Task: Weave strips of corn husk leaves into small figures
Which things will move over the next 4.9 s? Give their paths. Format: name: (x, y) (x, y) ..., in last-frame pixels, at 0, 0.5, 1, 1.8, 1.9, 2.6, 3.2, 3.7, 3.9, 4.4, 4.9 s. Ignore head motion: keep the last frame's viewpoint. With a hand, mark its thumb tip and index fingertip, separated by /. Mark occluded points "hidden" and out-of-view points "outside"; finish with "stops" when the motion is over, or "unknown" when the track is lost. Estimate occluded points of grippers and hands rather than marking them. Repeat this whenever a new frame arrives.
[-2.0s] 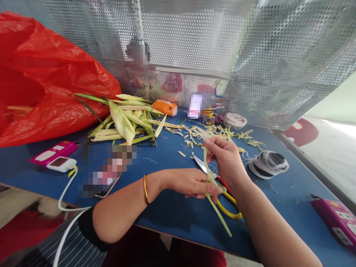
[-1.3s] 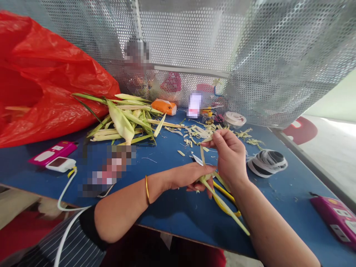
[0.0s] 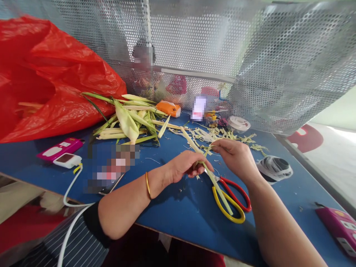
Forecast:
knotted corn husk strip: (201, 160) (194, 143) (194, 140) (193, 141) (192, 141) (199, 144) (203, 145) (201, 144) (199, 144) (199, 146) (198, 151)
left hand: (206, 161)/(213, 171) (202, 150)/(208, 148) (207, 145)/(208, 144) (199, 144)/(199, 145) (197, 143)/(198, 144) (198, 140)/(205, 151) (205, 150)/(205, 153) (203, 147)/(207, 154) (200, 138)/(207, 149) (202, 145)/(203, 151) (205, 141)/(199, 150)
right hand: (214, 147)/(210, 150) (219, 141)/(216, 143) (198, 153)/(201, 162) (196, 163)/(196, 168) (194, 166)/(194, 171) (204, 147)/(202, 143) (207, 146)/(203, 144) (208, 147)/(201, 142) (209, 148)/(199, 143) (205, 151)/(202, 140) (203, 155)/(201, 142)

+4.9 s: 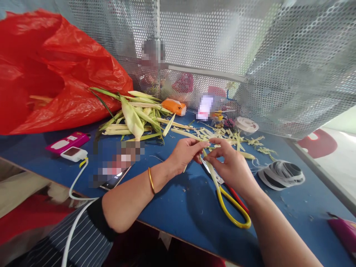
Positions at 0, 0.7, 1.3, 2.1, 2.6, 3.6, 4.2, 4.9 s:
knotted corn husk strip: (204, 151) (204, 152) (208, 157) (213, 169) (213, 166) (208, 147) (206, 144) (204, 142)
left hand: (212, 140)/(205, 150) (209, 144)/(210, 150) (211, 146)/(218, 161) (217, 166)/(223, 177) (218, 162)/(220, 173) (208, 143)/(217, 147) (203, 146)/(213, 145) (211, 150)/(211, 143)
right hand: (209, 155)/(208, 142) (210, 149)/(207, 154) (212, 146)/(208, 152) (211, 146)/(215, 152) (212, 145)/(211, 152) (212, 147)/(214, 155) (213, 150)/(207, 145) (205, 155)/(201, 157)

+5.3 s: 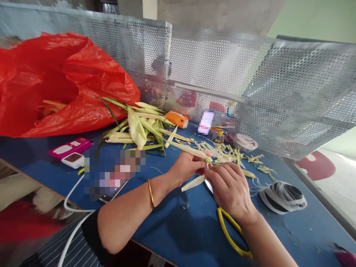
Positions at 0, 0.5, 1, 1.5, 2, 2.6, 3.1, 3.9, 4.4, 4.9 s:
knotted corn husk strip: (207, 160) (206, 160) (208, 158) (208, 163) (209, 164) (213, 182) (216, 185) (216, 171) (219, 171) (220, 171)
left hand: (210, 166)/(213, 156) (208, 163)/(212, 157) (209, 162)/(215, 157) (213, 159)/(211, 161) (215, 161)/(214, 166) (220, 186)/(223, 196) (224, 187)/(223, 197) (219, 175)/(215, 172) (218, 177)/(219, 176) (219, 182)/(219, 180)
right hand: (209, 174)/(203, 174) (204, 177)/(201, 181) (218, 165)/(215, 161) (212, 169)/(215, 177) (209, 166)/(204, 167) (209, 169)/(204, 170) (214, 163)/(217, 169) (226, 157)/(227, 162) stops

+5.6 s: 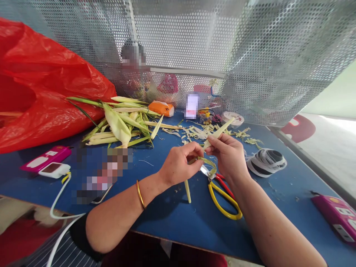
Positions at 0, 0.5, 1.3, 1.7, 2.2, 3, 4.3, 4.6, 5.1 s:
knotted corn husk strip: (200, 155) (198, 155) (194, 148) (197, 149) (197, 149) (191, 143) (186, 143) stops
left hand: (203, 162)/(202, 160) (203, 146)/(200, 152) (197, 143)/(197, 148) (199, 149)/(196, 148) (200, 149)/(197, 149) (192, 143)/(191, 142) (190, 143)/(188, 139) (188, 140)/(188, 138) (191, 142)/(189, 141)
right hand: (207, 137)/(210, 140) (208, 134)/(209, 139) (196, 146)/(200, 155) (198, 145)/(201, 152) (198, 143)/(199, 151) (195, 149)/(197, 156) (188, 155)/(183, 156) (192, 148)/(192, 146) (187, 154)/(189, 161)

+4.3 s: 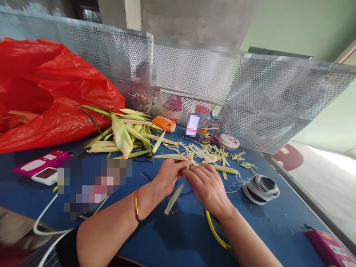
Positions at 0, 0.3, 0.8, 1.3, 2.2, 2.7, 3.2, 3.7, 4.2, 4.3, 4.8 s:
knotted corn husk strip: (189, 162) (189, 160) (189, 161) (190, 162) (193, 169) (195, 174) (194, 168) (192, 165) (196, 171) (196, 172) (208, 163)
left hand: (193, 162)/(191, 158) (191, 160)/(190, 157) (194, 161)/(191, 160) (194, 158)/(193, 161) (198, 168)/(195, 175) (196, 176)/(198, 180) (198, 167)/(194, 172) (193, 163)/(192, 168) (204, 171)/(200, 180) (206, 173)/(200, 182) (199, 168)/(201, 165)
right hand: (190, 175)/(185, 175) (194, 167)/(194, 166) (189, 173)/(190, 180) (195, 166)/(193, 173) (196, 163)/(195, 168) (199, 163)/(202, 172) (198, 161)/(197, 168) (193, 167)/(194, 173) (197, 166)/(199, 171) (200, 163)/(199, 167) (226, 152)/(224, 153)

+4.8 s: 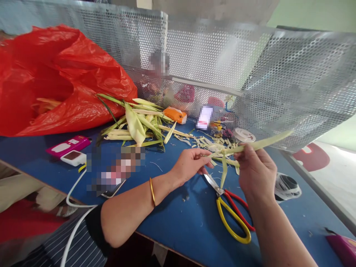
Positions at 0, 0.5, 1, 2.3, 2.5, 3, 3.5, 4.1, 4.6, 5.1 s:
knotted corn husk strip: (224, 155) (222, 175) (217, 181) (210, 169) (211, 168) (213, 172) (214, 173) (200, 158) (193, 148) (200, 153)
left hand: (212, 159)/(214, 157) (223, 171)/(220, 173) (225, 180)/(225, 189) (217, 172)/(214, 179) (217, 175)/(212, 182) (218, 180)/(215, 186) (218, 182)/(215, 189) (209, 150)/(210, 157) (198, 143)/(205, 144) (205, 152)/(210, 150)
right hand: (245, 144)/(243, 145) (226, 152)/(222, 156) (211, 159)/(209, 162) (213, 158)/(214, 158) (209, 162)/(213, 166) (213, 162)/(215, 163) (216, 158)/(219, 164) (204, 178)/(197, 176) (204, 171)/(194, 164) (198, 172)/(190, 169)

